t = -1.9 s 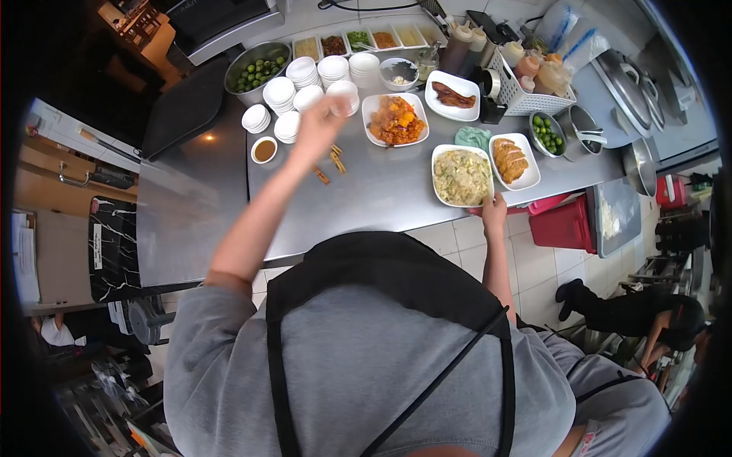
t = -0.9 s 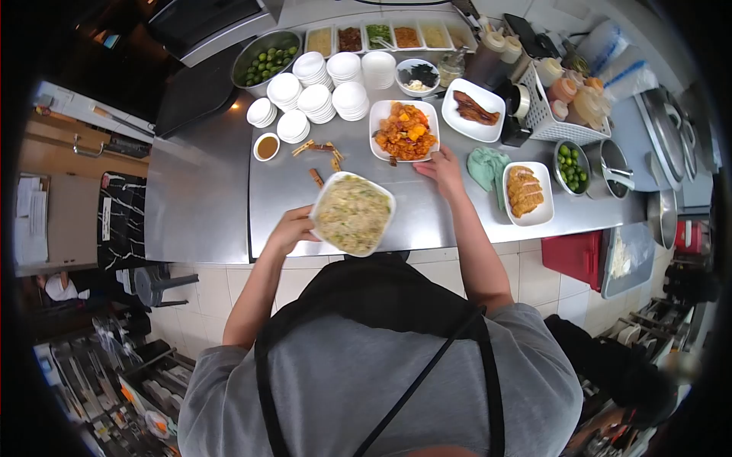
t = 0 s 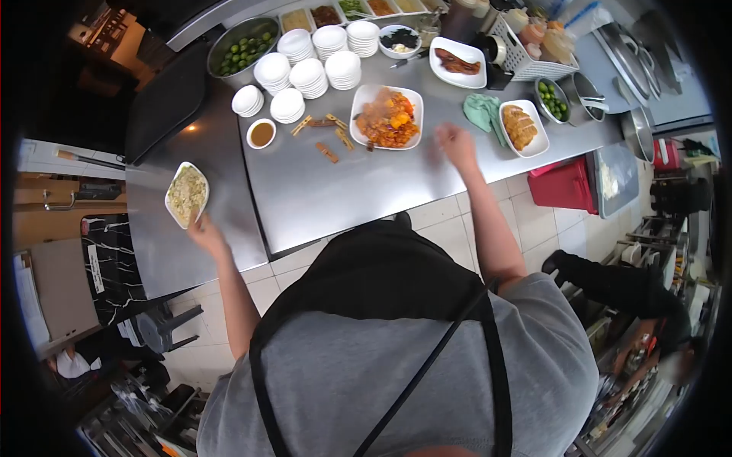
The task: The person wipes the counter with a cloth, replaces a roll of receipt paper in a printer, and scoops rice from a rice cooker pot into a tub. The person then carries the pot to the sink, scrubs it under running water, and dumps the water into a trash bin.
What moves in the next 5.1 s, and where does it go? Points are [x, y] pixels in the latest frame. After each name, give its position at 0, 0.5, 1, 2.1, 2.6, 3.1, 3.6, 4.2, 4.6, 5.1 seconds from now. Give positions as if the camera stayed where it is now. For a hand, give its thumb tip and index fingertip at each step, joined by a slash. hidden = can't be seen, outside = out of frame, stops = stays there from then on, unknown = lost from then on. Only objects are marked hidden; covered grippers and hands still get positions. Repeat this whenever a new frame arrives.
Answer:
white bowl of orange glazed food: [387, 118] [386, 118] [395, 128] [396, 128] [393, 125] [390, 125] [392, 125] [393, 125] [395, 128] [393, 137]
green cloth: [483, 113] [463, 107] [422, 98] [446, 112] [452, 107] [447, 101] [443, 115] [449, 115] [449, 111] [449, 124]
left hand: [199, 213]/[194, 210] [355, 132]/[355, 125] [355, 132]/[361, 119] [353, 133]/[364, 122] [368, 147]/[366, 142] [352, 114]/[356, 110] [355, 120]/[356, 114] [355, 121]/[357, 116] [356, 124]/[360, 117] [360, 159]/[362, 142]
right hand: [441, 134]/[442, 127] [455, 90]/[455, 89] [384, 85]/[382, 83] [428, 104]/[420, 104] [472, 115]/[469, 113] [413, 88]/[414, 83] [435, 108]/[434, 109] [443, 134]/[446, 133] [439, 124]/[435, 125] [451, 130]/[448, 117]

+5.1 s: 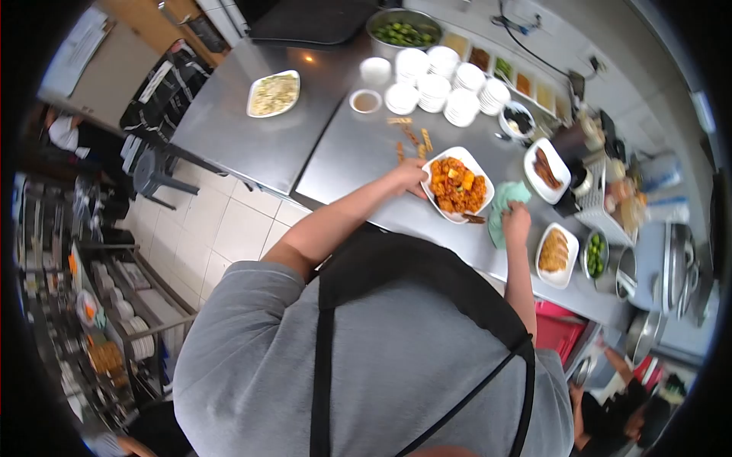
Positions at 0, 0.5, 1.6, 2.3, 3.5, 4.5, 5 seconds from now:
white bowl of orange glazed food: [457, 185] [292, 150] [294, 8] stops
white plate of sliced cutlet: [556, 255] [556, 255] [556, 255] [559, 257] [345, 147] [473, 186] [456, 175]
green cloth: [506, 210] [499, 187] [485, 183] [567, 276] [526, 240] [468, 230] [514, 203]
left hand: [421, 179]/[433, 169] [268, 175]/[274, 165] [415, 157]/[414, 147] [550, 235]/[553, 224] [315, 170]/[314, 155] [410, 176]/[416, 160] [379, 158]/[387, 145]
right hand: [503, 215]/[509, 204] [475, 197]/[495, 178] [461, 203]/[472, 188] [568, 278]/[574, 272] [543, 231]/[533, 224] [476, 195]/[462, 188] [533, 189]/[516, 173]

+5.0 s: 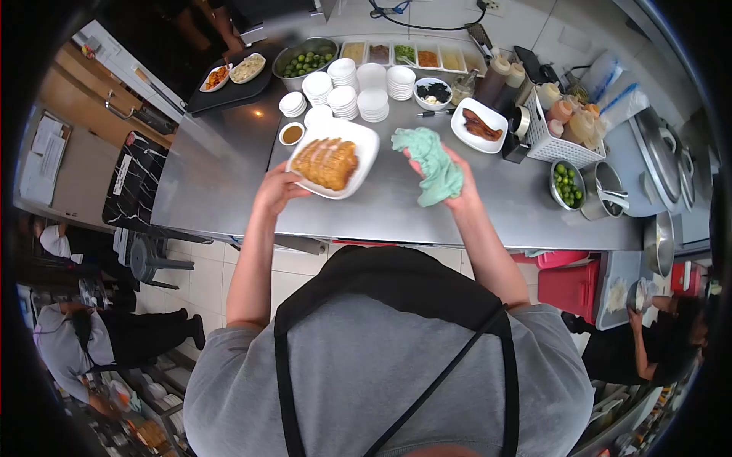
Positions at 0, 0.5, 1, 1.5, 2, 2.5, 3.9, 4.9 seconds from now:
white plate of sliced cutlet: [333, 159] [240, 166] [200, 138] stops
green cloth: [430, 165] [431, 192] [414, 143] [452, 188] [465, 189] [466, 187] [463, 190] [469, 194]
white printed order slip: hidden hidden outside outside outside outside outside [340, 196]
left hand: [298, 176]/[304, 163] [236, 188]/[237, 185] [240, 124]/[227, 116] outside outside unknown
right hand: [442, 142]/[421, 137] [419, 201]/[427, 181] [395, 147]/[397, 126] [441, 199]/[438, 182] [456, 192]/[457, 175] [455, 192]/[456, 176] [459, 179]/[468, 161] outside

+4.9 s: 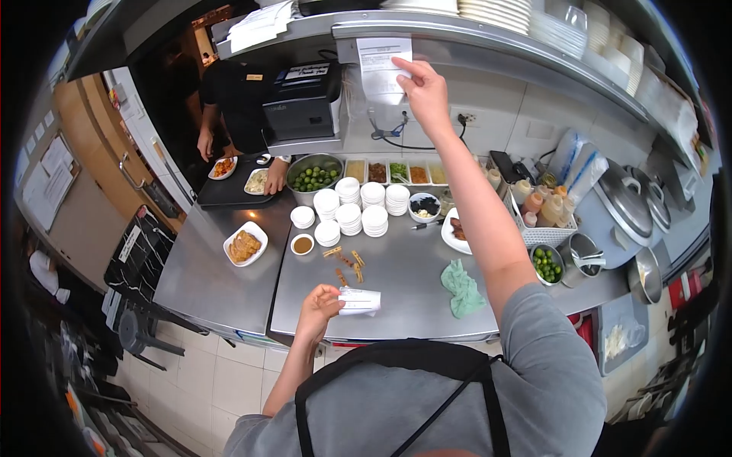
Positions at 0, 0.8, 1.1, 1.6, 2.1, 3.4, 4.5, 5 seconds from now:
white printed order slip: [359, 302] [399, 225] [416, 194] [433, 166] [421, 74] hidden hidden hidden
white printed order slip: [359, 302] [407, 239] [425, 248] [468, 251] [492, 255] [537, 382] hidden hidden
left hand: [343, 303]/[337, 294] [370, 222]/[382, 211] [391, 187]/[385, 174] [415, 165]/[414, 149] [410, 81]/[414, 73] [539, 365]/[542, 358] [485, 431]/[483, 430] [484, 422]/[478, 421]
right hand: [400, 78]/[395, 61] [413, 233]/[414, 202] [430, 244]/[425, 220] [473, 253]/[471, 232] [495, 258]/[492, 241] [572, 423]/[580, 407] unknown

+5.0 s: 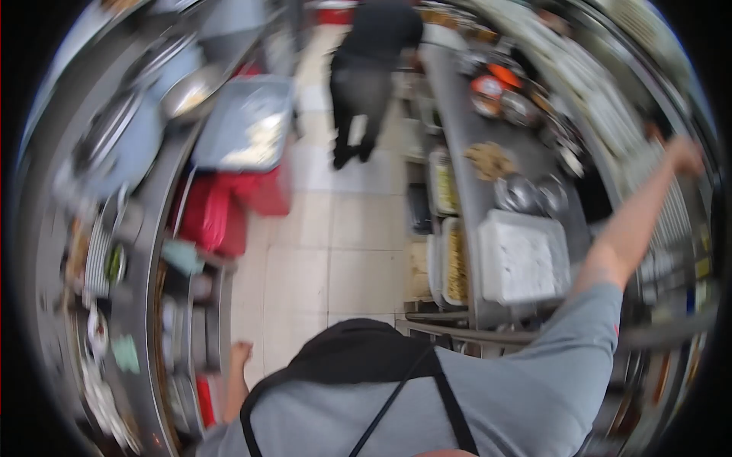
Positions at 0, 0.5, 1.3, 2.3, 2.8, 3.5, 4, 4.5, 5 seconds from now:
left hand: [250, 344]/[249, 347] [267, 430]/[268, 431] outside outside outside outside outside outside unknown
right hand: [685, 134]/[692, 146] [288, 145]/[289, 134] outside outside outside outside outside outside unknown

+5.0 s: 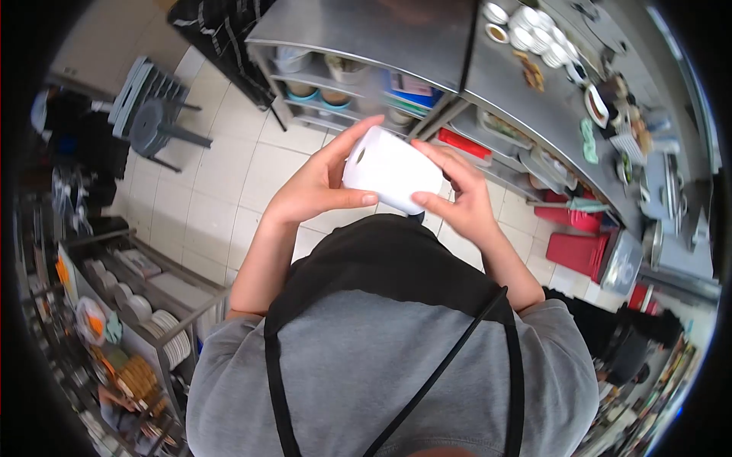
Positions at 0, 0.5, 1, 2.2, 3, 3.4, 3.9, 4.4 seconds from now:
green cloth: [589, 141] [589, 141] [593, 138] [600, 128] stops
white receipt paper roll: [392, 170] [599, 193] [623, 137] [625, 68] [623, 65] [625, 68] [613, 61] [536, 60]
left hand: [377, 205]/[382, 120] [570, 211]/[584, 161] [603, 149]/[608, 111] [611, 78]/[608, 50] [607, 74]/[608, 49] [609, 76]/[610, 50] [601, 69]/[596, 41] [531, 71]/[525, 46]
right hand: [416, 196]/[418, 145] [568, 213]/[605, 188] [599, 148]/[600, 152] [621, 77]/[623, 70] [618, 70]/[621, 71] [622, 71]/[624, 71] [612, 62]/[612, 61] [609, 30]/[610, 27]

